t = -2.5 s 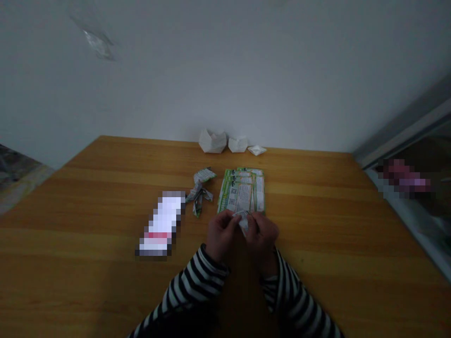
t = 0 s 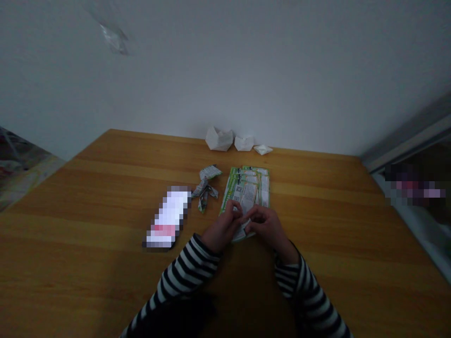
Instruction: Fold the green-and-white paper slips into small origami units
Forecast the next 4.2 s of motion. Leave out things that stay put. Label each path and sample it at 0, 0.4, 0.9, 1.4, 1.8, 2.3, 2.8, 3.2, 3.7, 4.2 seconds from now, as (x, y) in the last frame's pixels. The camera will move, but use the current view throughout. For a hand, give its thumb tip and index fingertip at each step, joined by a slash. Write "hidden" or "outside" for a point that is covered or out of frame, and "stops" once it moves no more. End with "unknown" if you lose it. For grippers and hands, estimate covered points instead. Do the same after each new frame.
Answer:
folded green-and-white paper slip: (241, 228) (242, 219) (244, 217) (243, 212) (241, 214) stops
left hand: (245, 219)/(242, 215) (251, 229)/(245, 217) (246, 216)/(239, 220) (241, 209)/(234, 216) (240, 210)/(234, 215) (240, 208)/(235, 214) (240, 208)/(234, 216) (240, 208)/(234, 217) (243, 210)/(239, 207) (237, 209)/(232, 215)
right hand: (244, 229)/(246, 222) (248, 218)/(253, 220) (248, 217)/(249, 216) (246, 215)/(243, 208) (246, 213)/(243, 209) (246, 212)/(243, 212) (247, 213)/(244, 212) (249, 213)/(247, 218) (246, 213)/(245, 218) (239, 215)/(245, 211)

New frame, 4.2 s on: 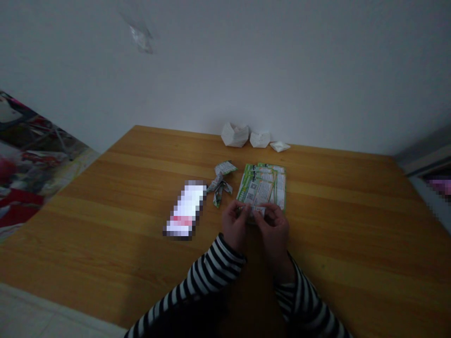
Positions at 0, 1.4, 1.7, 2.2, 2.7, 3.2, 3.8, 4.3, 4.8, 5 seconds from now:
left hand: (252, 206)/(247, 211) (251, 201)/(260, 197) (257, 208)/(261, 195) (258, 207)/(264, 201) (256, 206)/(256, 189) (255, 206)/(255, 191) (252, 203)/(252, 191) (247, 199)/(238, 185) unknown
right hand: (254, 211)/(260, 208) (260, 214)/(256, 210) (264, 211)/(263, 217) (262, 210)/(262, 215) (264, 208)/(275, 202) (264, 210)/(267, 216) (262, 209)/(272, 202) (257, 212)/(260, 197) (261, 214)/(256, 200) (260, 219)/(252, 210)

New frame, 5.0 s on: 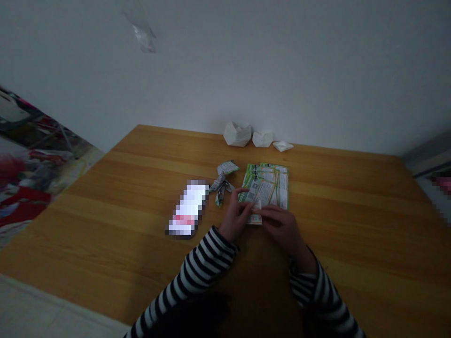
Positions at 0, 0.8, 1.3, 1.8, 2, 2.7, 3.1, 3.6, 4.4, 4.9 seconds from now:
folded green-and-white paper slip: (254, 211) (260, 212) (260, 209) (261, 213) (260, 212) (259, 205) (262, 205) (263, 209) stops
left hand: (256, 204)/(249, 193) (260, 206)/(255, 208) (254, 199)/(257, 203) (261, 209)/(264, 203) (260, 206)/(262, 203) (259, 208)/(260, 209) (262, 215)/(263, 200) (258, 206)/(261, 203) (261, 210)/(261, 199) (260, 210)/(262, 203)
right hand: (263, 219)/(255, 210) (267, 209)/(267, 211) (266, 208)/(270, 203) (267, 208)/(266, 203) (266, 208)/(265, 204) (259, 213)/(261, 193) (261, 212)/(264, 193) (271, 208)/(265, 197) (266, 223)/(264, 197) (271, 209)/(269, 206)

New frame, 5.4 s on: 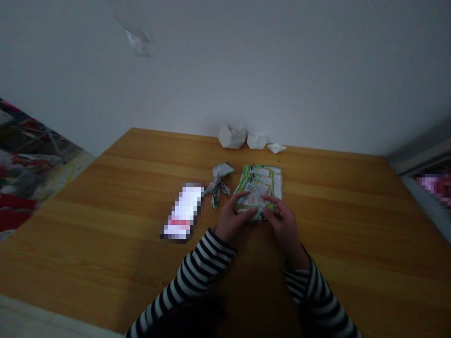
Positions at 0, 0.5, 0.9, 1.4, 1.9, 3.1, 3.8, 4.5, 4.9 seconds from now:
left hand: (257, 209)/(250, 194) (252, 207)/(251, 189) (256, 210)/(264, 214) (255, 209)/(262, 202) (250, 203)/(258, 204) (249, 202)/(257, 208) (252, 207)/(255, 199) (253, 213)/(253, 197) (249, 210)/(247, 187)

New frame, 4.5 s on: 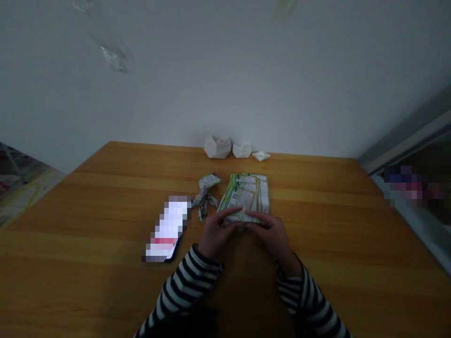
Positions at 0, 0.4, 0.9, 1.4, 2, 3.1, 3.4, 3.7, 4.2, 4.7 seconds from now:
folded green-and-white paper slip: (242, 220) (243, 216) (238, 218) (239, 219) (241, 219) (243, 222) (244, 222) (244, 224) stops
left hand: (242, 223)/(241, 207) (237, 221)/(235, 197) (230, 212)/(234, 203) (239, 221)/(239, 208) (240, 221)/(239, 209) (238, 218)/(240, 214) (240, 218)/(242, 213) (244, 223)/(241, 221) (246, 227)/(245, 227) (240, 225)/(246, 225)
right hand: (248, 225)/(247, 213) (254, 221)/(253, 210) (253, 222)/(252, 214) (252, 224)/(250, 219) (253, 222)/(251, 217) (257, 218)/(257, 219) (258, 217)/(258, 216) (252, 220)/(253, 220) (251, 223)/(249, 217) (255, 219)/(253, 229)

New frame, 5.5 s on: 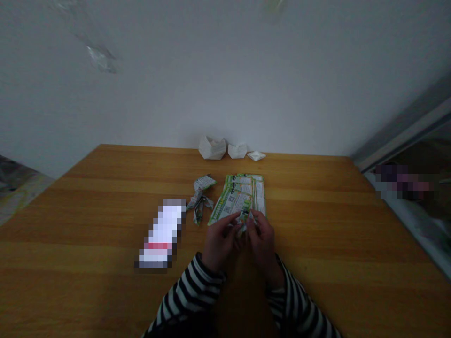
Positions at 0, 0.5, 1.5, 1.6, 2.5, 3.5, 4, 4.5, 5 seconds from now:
folded green-and-white paper slip: (243, 222) (247, 231) (246, 232) (244, 232) (240, 222) (237, 226) (236, 230) (235, 221) (250, 222)
left hand: (240, 226)/(242, 215) (245, 230)/(250, 224) (250, 233)/(247, 223) (250, 231)/(246, 224) (235, 223)/(241, 211) (236, 219)/(238, 215) (235, 220)/(236, 217) (241, 226)/(241, 224) (239, 223)/(248, 217)
right hand: (248, 219)/(245, 214) (251, 216)/(252, 226) (249, 220)/(245, 217) (249, 221)/(243, 213) (251, 220)/(242, 220) (242, 224)/(241, 219) (241, 226)/(244, 219) (246, 220)/(241, 210) (252, 219)/(251, 219)

